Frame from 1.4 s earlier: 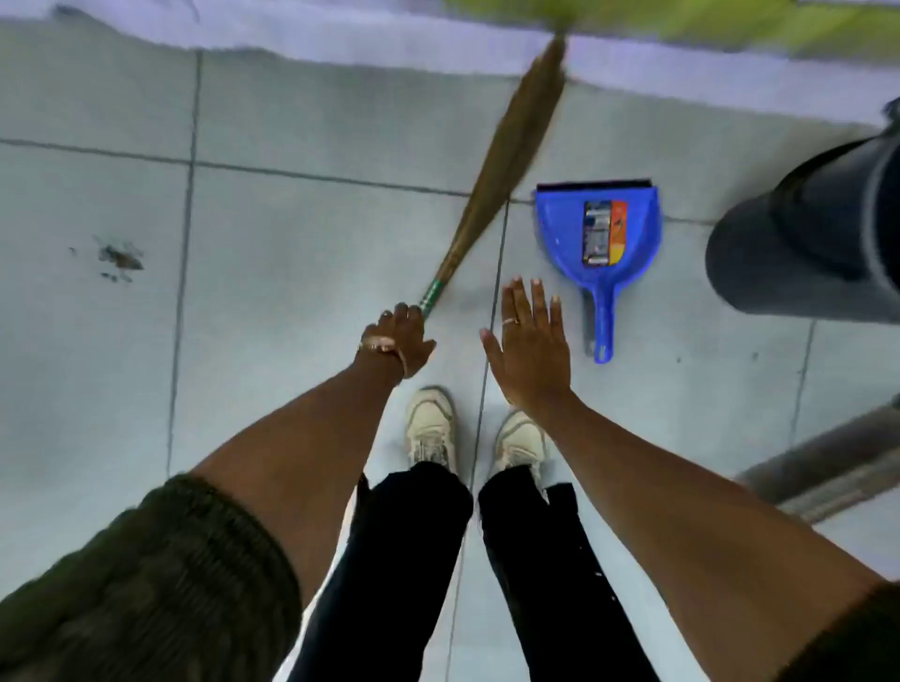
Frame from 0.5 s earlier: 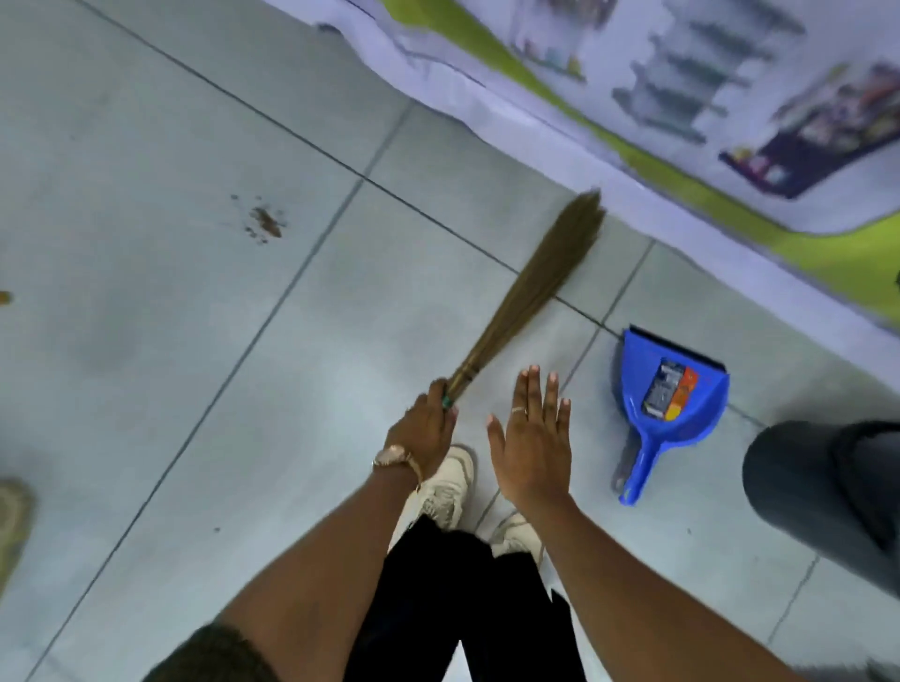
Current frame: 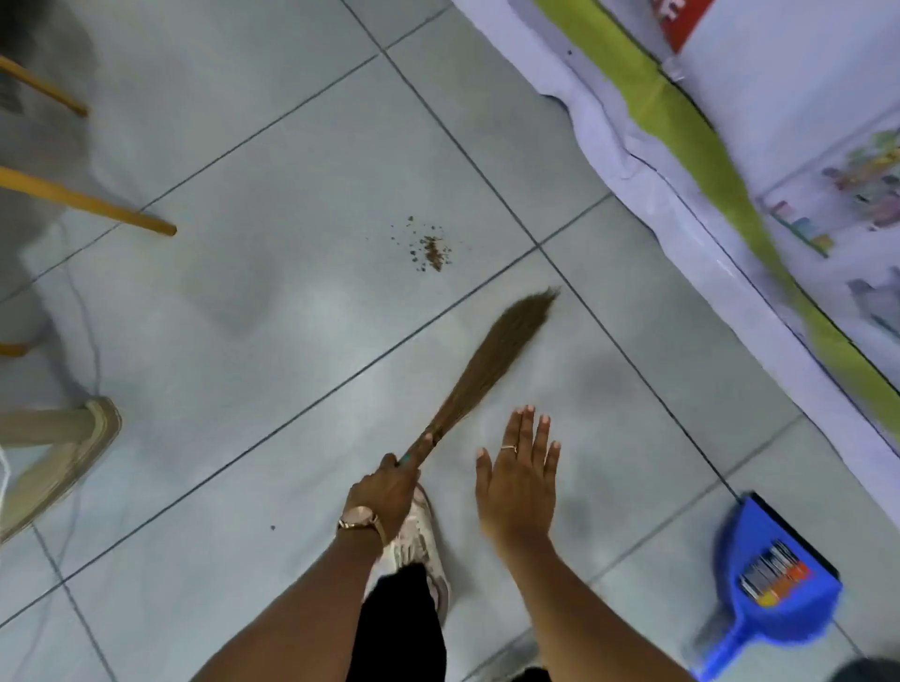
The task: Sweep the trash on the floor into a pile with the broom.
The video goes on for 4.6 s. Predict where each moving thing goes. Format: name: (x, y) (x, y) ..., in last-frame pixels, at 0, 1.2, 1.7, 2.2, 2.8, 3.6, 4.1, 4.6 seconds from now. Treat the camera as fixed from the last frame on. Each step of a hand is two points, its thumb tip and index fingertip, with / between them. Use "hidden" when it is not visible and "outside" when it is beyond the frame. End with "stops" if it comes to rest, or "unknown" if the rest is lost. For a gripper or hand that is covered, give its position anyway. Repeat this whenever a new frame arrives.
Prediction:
straw broom with green striped handle: (433, 433) (296, 364) (386, 348) (387, 254) (384, 254) (460, 399) (354, 371) (577, 509)
left hand: (414, 466)/(426, 424) (304, 375)/(278, 360) (390, 366)/(374, 347) (382, 277)/(374, 244) (378, 269)/(383, 250) (449, 430)/(457, 390) (347, 402)/(354, 362) (540, 536)/(525, 483)
right hand: (484, 439)/(524, 402) (431, 380)/(453, 340) (445, 369)/(465, 333) (450, 347)/(475, 311) (444, 328)/(477, 287) (488, 420)/(519, 359) (462, 432)/(491, 364) (600, 595)/(642, 528)

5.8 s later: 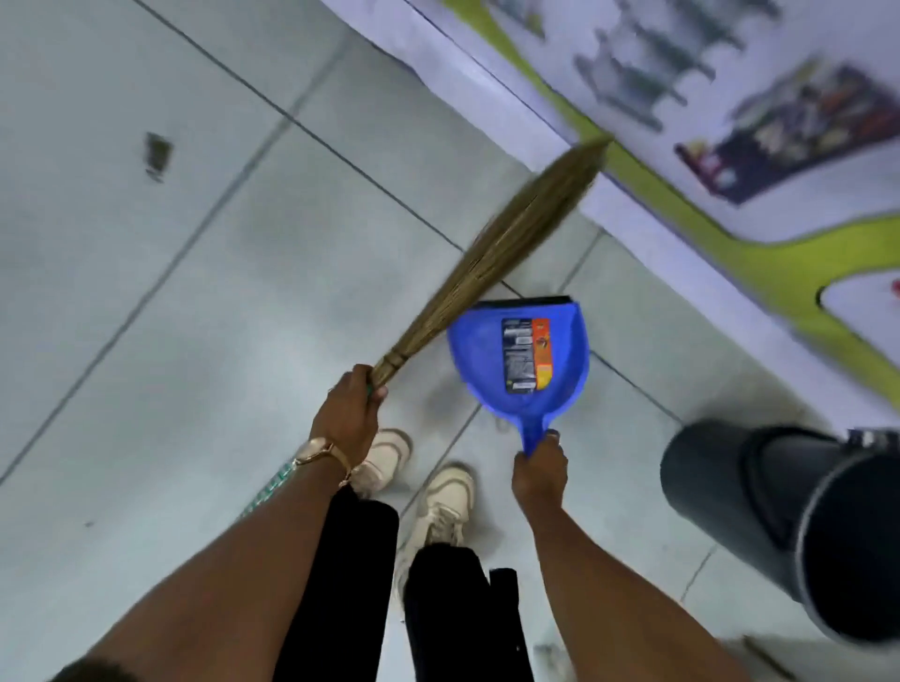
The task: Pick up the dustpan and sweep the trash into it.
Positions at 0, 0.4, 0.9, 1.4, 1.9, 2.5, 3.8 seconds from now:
straw broom with green striped handle: (394, 359) (84, 238) outside (47, 251) outside (40, 299) (101, 287)
blue plastic dustpan: (523, 361) (287, 283) (213, 232) (224, 206) (251, 206) (268, 219) (280, 213)
small pile of brown debris: (157, 153) (157, 153) (157, 153) (156, 162) (211, 181) (264, 200) (279, 197)
left hand: (380, 387)/(372, 386) (80, 271)/(63, 241) outside (37, 253)/(46, 245) outside (37, 305)/(38, 292) (93, 297)/(99, 277)
right hand: (528, 461)/(538, 444) (331, 359)/(338, 334) (219, 267)/(233, 230) (235, 246)/(252, 204) (265, 251)/(276, 207) (294, 266)/(303, 224) (306, 258)/(313, 220)

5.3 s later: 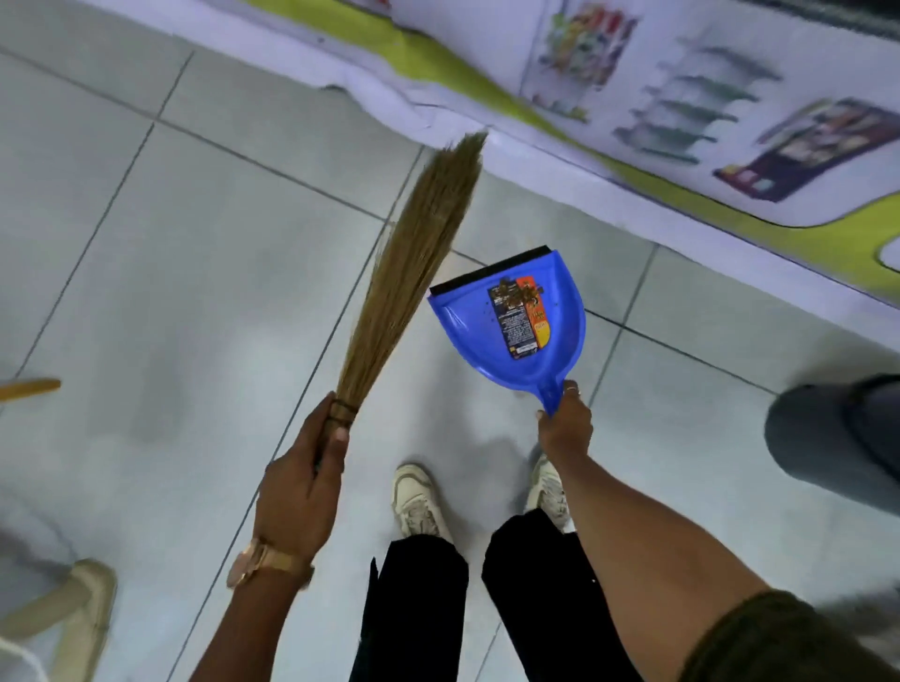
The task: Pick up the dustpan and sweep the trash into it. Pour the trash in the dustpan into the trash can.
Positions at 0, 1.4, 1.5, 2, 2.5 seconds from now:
straw broom with green striped handle: (343, 409) (890, 442) (884, 438) (822, 400) (608, 370)
blue plastic dustpan: (516, 323) outside outside outside (727, 425)
left hand: (335, 433)/(336, 394) (898, 453)/(872, 430) (894, 450)/(866, 427) (833, 412)/(782, 404) (603, 381)/(594, 375)
right hand: (542, 416)/(557, 393) outside outside outside (723, 495)/(739, 488)

